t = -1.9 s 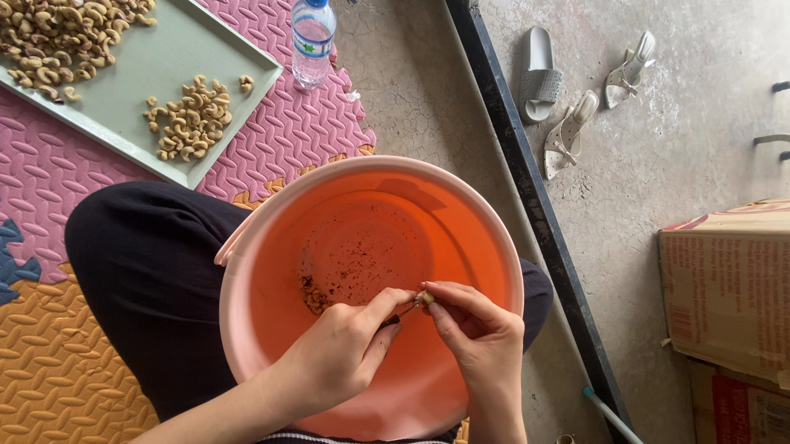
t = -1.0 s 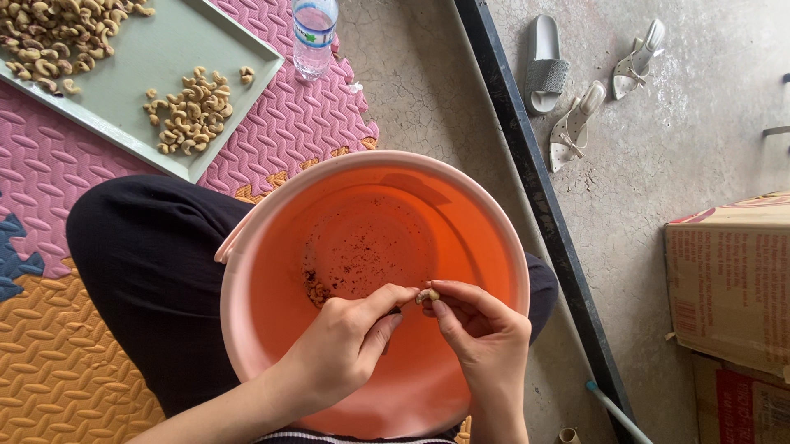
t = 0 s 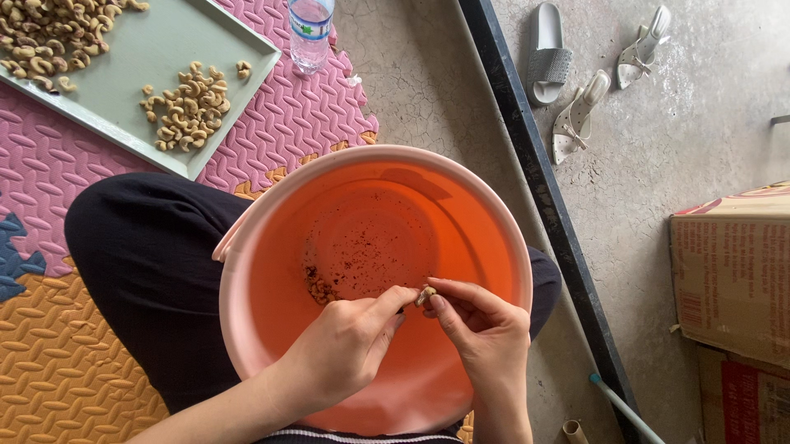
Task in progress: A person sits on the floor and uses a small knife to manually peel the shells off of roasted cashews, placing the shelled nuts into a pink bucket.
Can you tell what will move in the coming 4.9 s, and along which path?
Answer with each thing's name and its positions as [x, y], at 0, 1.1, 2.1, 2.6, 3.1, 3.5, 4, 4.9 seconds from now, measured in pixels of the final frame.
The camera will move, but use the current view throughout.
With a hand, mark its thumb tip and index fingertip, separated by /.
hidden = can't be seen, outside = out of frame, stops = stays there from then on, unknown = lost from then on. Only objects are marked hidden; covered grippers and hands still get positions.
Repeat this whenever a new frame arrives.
small black-handled knife: [400, 311] [397, 312] [398, 319] [396, 317] [396, 318] [395, 322] [397, 314] [375, 308]
cashew nut: [426, 295] [431, 298] [434, 294] [433, 297] [431, 301] [432, 302] [425, 302] [412, 325]
left hand: [400, 321]/[419, 298] [401, 323]/[425, 286] [401, 329]/[423, 284] [399, 328]/[419, 282] [403, 329]/[423, 293] [402, 331]/[419, 307] [403, 322]/[404, 297] [409, 329]/[393, 341]
right hand: [430, 301]/[431, 282] [427, 316]/[433, 278] [440, 303]/[435, 271] [435, 306]/[435, 283] [431, 313]/[433, 285] [434, 317]/[428, 280] [434, 311]/[428, 289] [414, 328]/[410, 316]

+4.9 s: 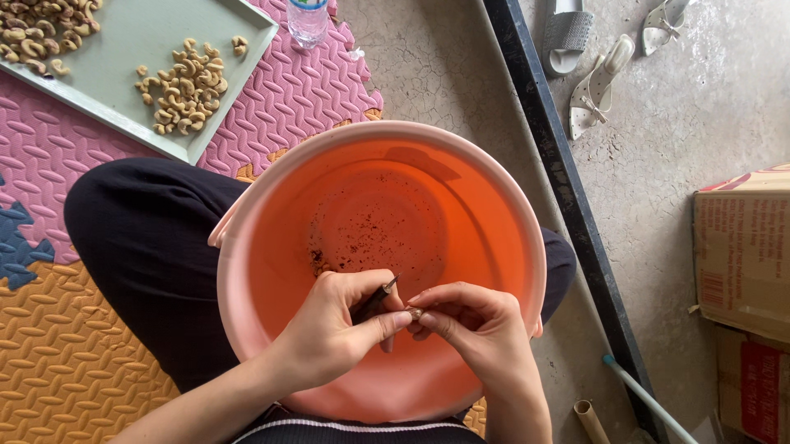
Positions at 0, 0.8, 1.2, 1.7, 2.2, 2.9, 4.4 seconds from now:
small black-handled knife: [375, 297] [373, 297] [394, 299] [392, 298] [391, 289] [409, 314] [411, 310]
cashew nut: [415, 314] [424, 301] [437, 291] [437, 290] [431, 288] [446, 296] [450, 296]
left hand: [412, 319]/[395, 331] [413, 312]/[414, 289] [404, 307]/[423, 270] [402, 303]/[410, 270] [398, 295]/[397, 293] [413, 325]/[430, 276] [412, 321]/[431, 273]
right hand: [417, 318]/[414, 305] [429, 311]/[424, 292] [438, 305]/[442, 280] [440, 299]/[438, 275] [434, 298]/[432, 277] [451, 291]/[440, 271] [454, 297]/[449, 272]

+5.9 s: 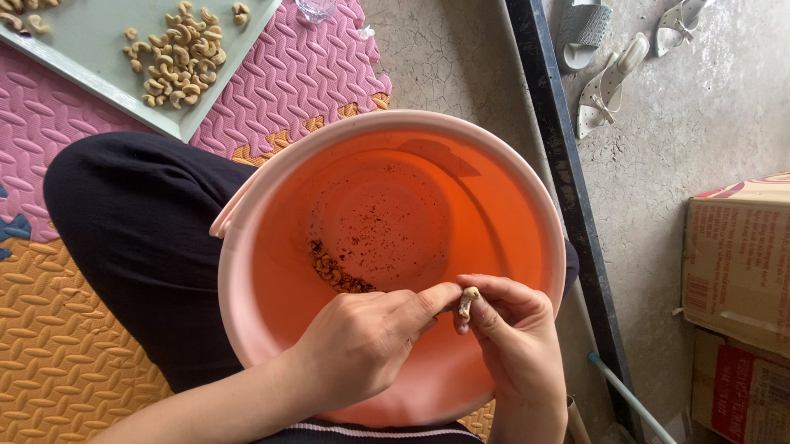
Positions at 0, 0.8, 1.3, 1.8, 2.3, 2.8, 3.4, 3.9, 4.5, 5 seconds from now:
small black-handled knife: [437, 314] [434, 311] [436, 316] [433, 316] [430, 315] [427, 315] [444, 315] [420, 314] hidden hidden
cashew nut: [468, 301] [462, 301] [460, 305] [459, 299] [457, 300] [462, 305] [459, 309] [460, 310] [458, 322] [457, 319]
left hand: [418, 323]/[455, 287] [429, 322]/[453, 285] [425, 324]/[454, 291] [410, 317]/[453, 286] [415, 308]/[451, 282] [429, 323]/[444, 291] [409, 320]/[459, 294] [418, 318]/[458, 301] stops
right hand: [472, 305]/[462, 278] [471, 309]/[460, 275] [468, 311]/[457, 279] [467, 308]/[458, 275] [469, 310]/[449, 279] [469, 314]/[454, 285] [466, 314]/[455, 300] [466, 317]/[458, 310] [464, 324]/[447, 308] [463, 323]/[453, 313]

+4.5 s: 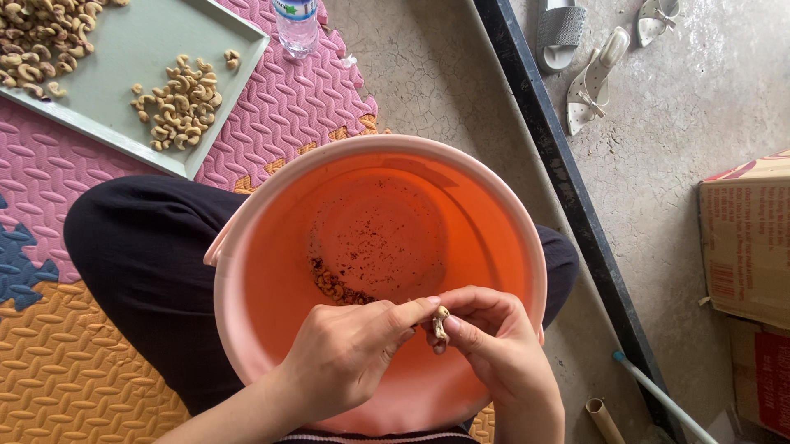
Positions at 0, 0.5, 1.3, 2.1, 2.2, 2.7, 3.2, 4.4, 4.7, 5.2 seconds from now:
cashew nut: [441, 322] [440, 319] [439, 320] [438, 317] [437, 316] [440, 320] [440, 313] [452, 300] [448, 295] [445, 295]
left hand: [396, 329]/[433, 303] [394, 325]/[435, 303] [392, 327]/[432, 303] [389, 326]/[433, 301] [392, 329]/[434, 301] [397, 325]/[434, 305] [395, 331]/[433, 303] [414, 336]/[424, 297] [410, 333]/[431, 292] [406, 324]/[426, 286]
right hand: [446, 322]/[431, 309] [446, 322]/[438, 313] [444, 322]/[435, 313] [444, 320]/[436, 310] [443, 320]/[436, 311] [443, 324]/[436, 312] [446, 321]/[431, 292] [453, 309]/[451, 285] [448, 305]/[449, 285] [439, 312]/[445, 283]

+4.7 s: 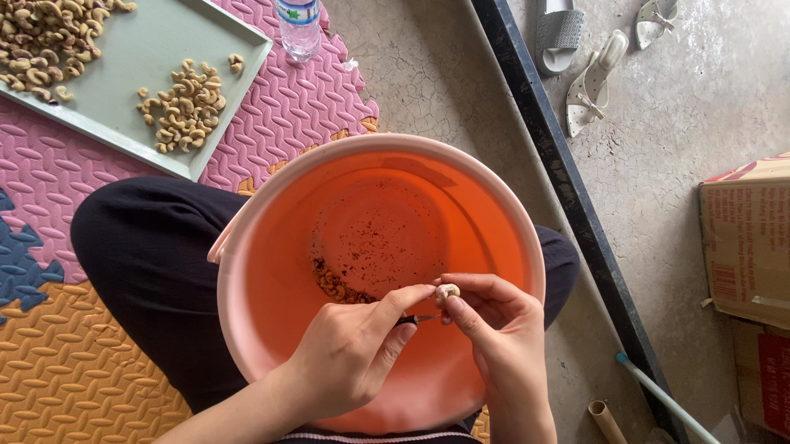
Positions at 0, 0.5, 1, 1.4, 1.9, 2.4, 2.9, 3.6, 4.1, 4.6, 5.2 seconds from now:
cashew nut: [447, 292] [443, 292] [443, 290] [430, 292] [425, 295] [426, 297] [425, 298] [428, 299] [439, 286] [446, 296] [444, 300]
left hand: [409, 328]/[430, 288] [405, 320]/[424, 282] [405, 327]/[433, 289] [399, 321]/[422, 292] [395, 320]/[417, 295] [397, 321]/[419, 302] [395, 323]/[417, 302] [399, 322]/[418, 306] [406, 327]/[426, 287] [406, 321]/[425, 284] [392, 314]/[425, 285]
right hand: [447, 302]/[448, 282] [438, 308]/[443, 280] [438, 302]/[440, 271] [437, 301]/[430, 276] [429, 303]/[427, 280] [428, 303]/[424, 285] [426, 304]/[424, 285] [430, 304]/[427, 288] [447, 290]/[441, 271] [449, 307]/[452, 287] [448, 313]/[452, 298]

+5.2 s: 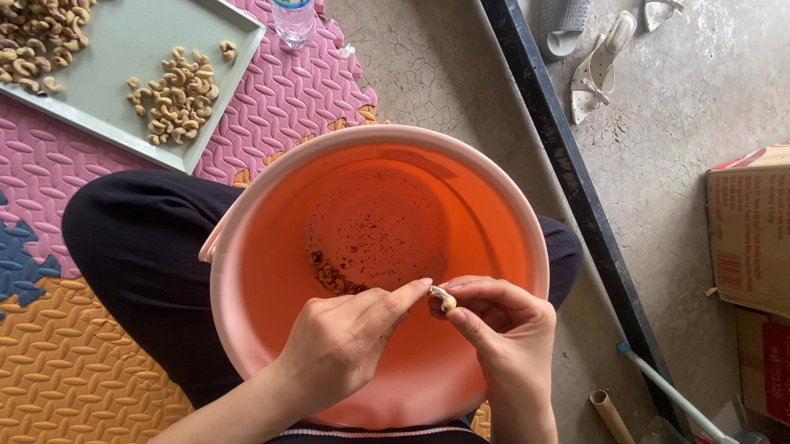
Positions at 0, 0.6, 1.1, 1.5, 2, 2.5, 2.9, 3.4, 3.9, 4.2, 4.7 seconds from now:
small black-handled knife: [401, 307] [401, 309] [411, 322] [414, 321] [414, 322] [414, 323] [415, 323] [414, 324] [412, 324] hidden hidden
left hand: [389, 312]/[423, 282] [400, 321]/[424, 290] [404, 332]/[431, 300] [406, 331]/[433, 299] [394, 325]/[433, 297] [388, 323]/[433, 298] [403, 327]/[433, 300] [388, 325]/[434, 301] [402, 331]/[431, 302] [390, 326]/[434, 300] [391, 322]/[432, 301]
right hand: [447, 311]/[451, 295] [447, 317]/[447, 296] [460, 303]/[450, 284] [458, 304]/[453, 283] [457, 301]/[452, 281] [454, 302]/[441, 280] [450, 303]/[443, 284] [448, 305]/[442, 286] [448, 305]/[443, 284] [448, 305]/[443, 284] [444, 309]/[438, 288]

